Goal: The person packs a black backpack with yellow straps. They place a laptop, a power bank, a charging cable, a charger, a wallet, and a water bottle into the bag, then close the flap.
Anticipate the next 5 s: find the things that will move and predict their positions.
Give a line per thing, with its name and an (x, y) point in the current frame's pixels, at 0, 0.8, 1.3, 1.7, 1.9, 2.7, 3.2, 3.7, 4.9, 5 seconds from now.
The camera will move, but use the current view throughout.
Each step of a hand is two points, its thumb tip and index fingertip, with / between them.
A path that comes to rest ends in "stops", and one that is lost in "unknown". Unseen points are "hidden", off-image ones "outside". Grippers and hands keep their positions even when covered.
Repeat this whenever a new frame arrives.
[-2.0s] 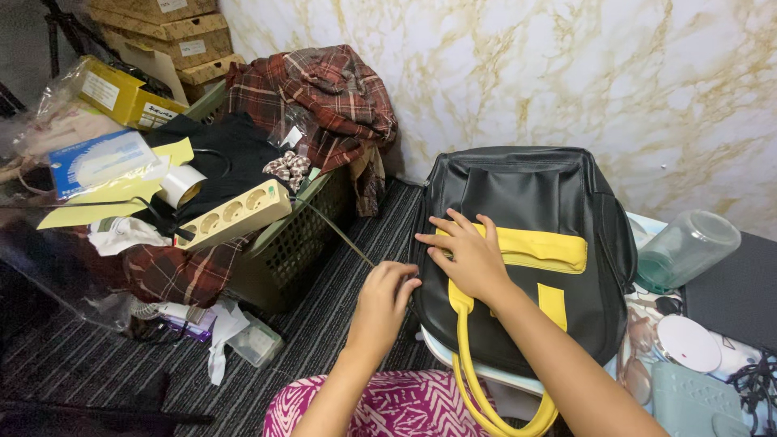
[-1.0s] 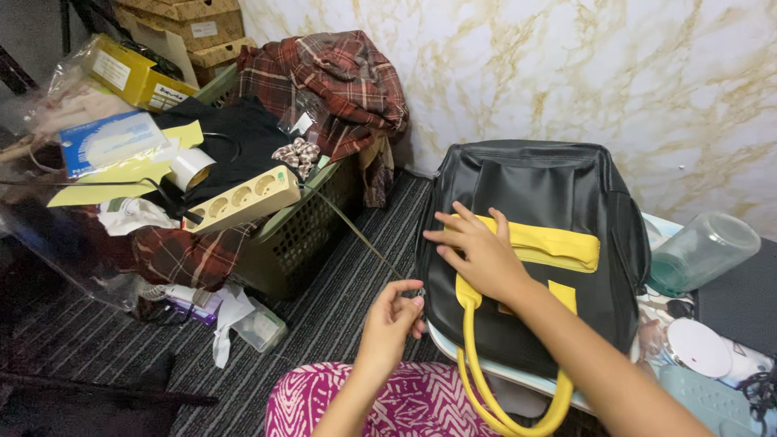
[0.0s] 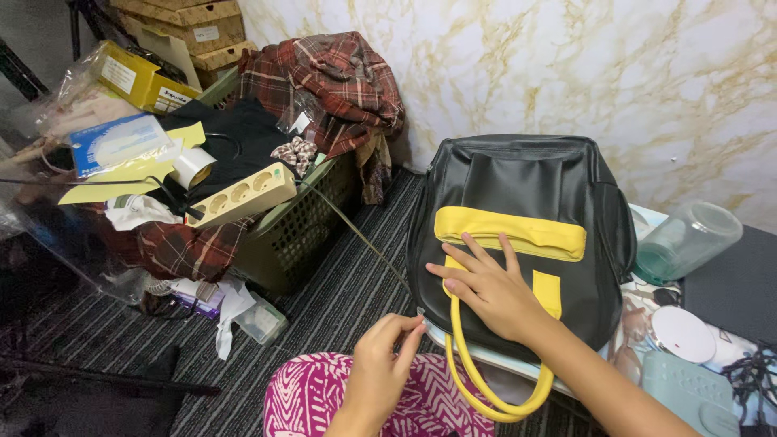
left hand: (421, 331)/(419, 324) (460, 352)/(454, 338) (463, 348)/(463, 315) (464, 295)/(465, 277) (465, 271)/(466, 255) (461, 272)/(465, 258) (425, 348)/(442, 335) (451, 298)/(465, 278) (457, 288)/(476, 266) (458, 289)/(478, 267)
right hand: (448, 285)/(430, 268) (455, 284)/(438, 267) (577, 356)/(548, 335) (572, 329)/(563, 306) (561, 299)/(564, 276) (512, 287)/(505, 242) (530, 277)/(506, 246) (528, 283)/(508, 252) (451, 351)/(438, 334) (450, 351)/(440, 333)

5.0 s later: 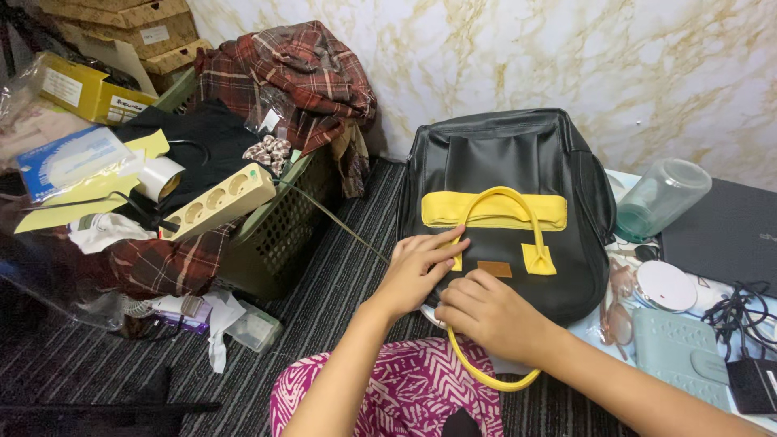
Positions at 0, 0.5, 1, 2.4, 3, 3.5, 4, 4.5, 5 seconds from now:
left hand: (453, 266)/(469, 243) (451, 267)/(469, 243) (494, 267)/(475, 230) (541, 282)/(497, 234) (588, 263)/(523, 201) (593, 286)/(530, 215) (595, 288)/(531, 214) (605, 288)/(529, 204) (603, 293)/(528, 210)
right hand: (453, 327)/(441, 312) (487, 335)/(483, 323) (486, 329)/(488, 308) (573, 342)/(581, 338) (596, 337)/(605, 334) (616, 323)/(619, 322) (618, 281)/(625, 273) (622, 286)/(632, 274) (610, 256)/(614, 245)

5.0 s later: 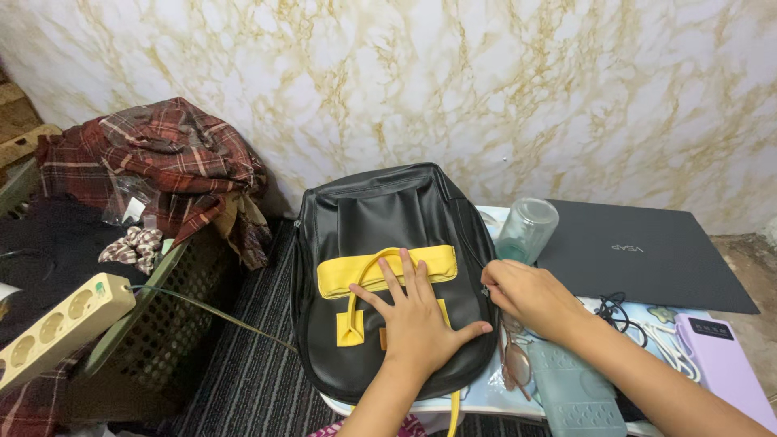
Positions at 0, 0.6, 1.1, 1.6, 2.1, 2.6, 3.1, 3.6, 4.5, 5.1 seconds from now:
left hand: (489, 330)/(413, 261) (462, 292)/(410, 252) (482, 302)/(432, 237) (472, 291)/(440, 241) (467, 275)/(435, 234) (467, 274)/(438, 225) (465, 272)/(438, 229) (427, 236)/(429, 215) (325, 414)/(352, 330) (324, 308)/(335, 291)
right hand: (489, 292)/(491, 281) (482, 273)/(486, 264) (476, 257)/(477, 248) (457, 238)/(457, 230) (459, 226)/(461, 222) (454, 199)/(457, 195) (451, 193)/(450, 181) (448, 292)/(443, 262) (457, 353)/(426, 304) (455, 341)/(426, 281)

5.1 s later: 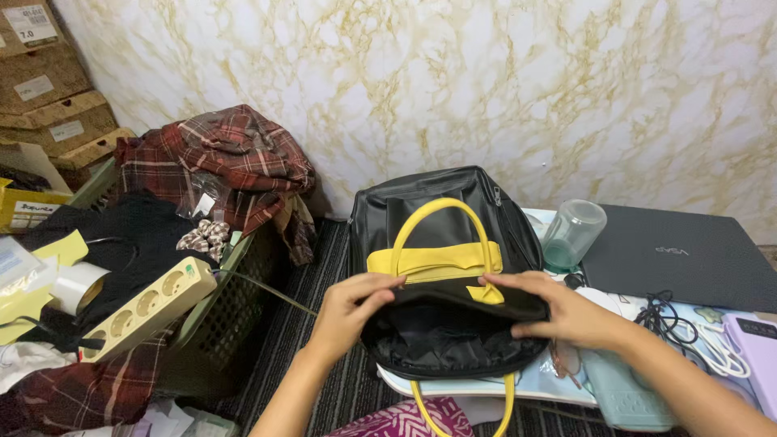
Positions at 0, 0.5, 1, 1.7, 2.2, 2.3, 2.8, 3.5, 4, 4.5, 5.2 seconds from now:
dark gray laptop: (676, 255) (676, 255) (676, 255) (676, 255) (676, 255) (676, 255) (676, 255) (666, 264) (667, 265) (768, 238) (705, 267)
left hand: (391, 296)/(398, 281) (393, 240)/(370, 200) (399, 248)/(409, 215) (392, 252)/(409, 229) (484, 287)/(491, 262) (535, 296)/(542, 267) (693, 285)/(678, 240) (640, 248)/(593, 218) (639, 252)/(603, 222) (711, 234)/(727, 176) (626, 278)/(626, 219)
right hand: (513, 334)/(484, 276) (478, 224)/(474, 204) (444, 244)/(444, 204) (446, 248)/(447, 211) (548, 269)/(543, 234) (596, 275)/(592, 246) (757, 282)/outside (735, 270)/(767, 253) (733, 272)/(764, 255) outside outside

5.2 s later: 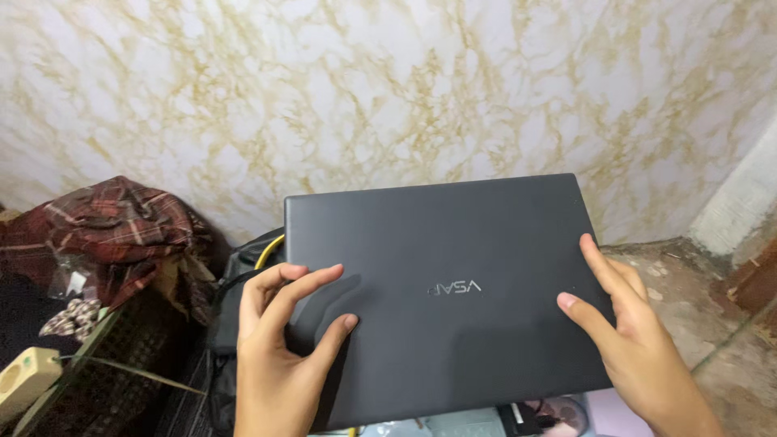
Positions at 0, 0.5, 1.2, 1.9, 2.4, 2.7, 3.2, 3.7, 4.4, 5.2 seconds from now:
black backpack with yellow straps: (240, 291) (240, 291) (240, 291) (240, 291) (240, 291) (240, 291) (240, 291) (240, 291) (240, 291) (293, 318)
dark gray laptop: (449, 297) (391, 312) (393, 335) (391, 321) (356, 322) (345, 341) (353, 378) outside outside outside
left hand: (354, 325)/(337, 273) (263, 367)/(235, 311) (262, 351)/(256, 295) (341, 365)/(250, 353) (292, 361)/(210, 347) (274, 374)/(199, 344) (273, 387)/(220, 338) (250, 428)/(216, 387) outside/(227, 399) (248, 424)/(231, 379)
right hand: (567, 302)/(583, 242) (540, 329)/(554, 248) (519, 288)/(542, 222) (513, 299)/(542, 241) (443, 316)/(463, 260) (386, 324)/(400, 259) (356, 324)/(363, 268) (345, 413)/(346, 351) (350, 430)/(354, 387) (358, 328)/(364, 323)

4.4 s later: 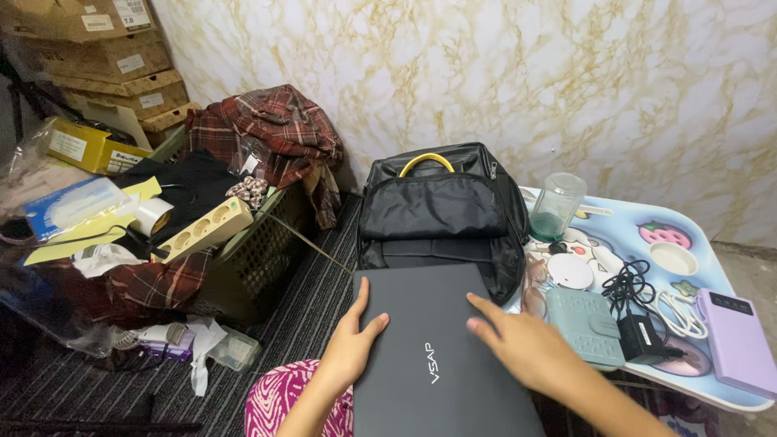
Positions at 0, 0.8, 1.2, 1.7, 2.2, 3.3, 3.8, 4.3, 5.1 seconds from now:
black backpack with yellow straps: (442, 225) (439, 222) (438, 219) (435, 217) (433, 212) (437, 211) (438, 212) (435, 212) (438, 222)
dark gray laptop: (437, 361) (433, 346) (445, 332) (445, 332) (444, 327) (439, 323) stops
left hand: (387, 317)/(363, 279) (385, 299)/(368, 265) (396, 286)/(379, 255) (400, 287)/(385, 256) (397, 284)/(372, 250) (401, 279)/(377, 246) (402, 278)/(380, 244) (399, 274)/(374, 239) (396, 275)/(375, 247)
right hand: (474, 325)/(475, 297) (480, 253)/(485, 251) (480, 252)/(486, 250) (457, 256)/(462, 248) (414, 241)/(420, 239) (409, 236)/(414, 231) (391, 235)/(395, 233) (393, 240)/(397, 234) (488, 331)/(486, 296)

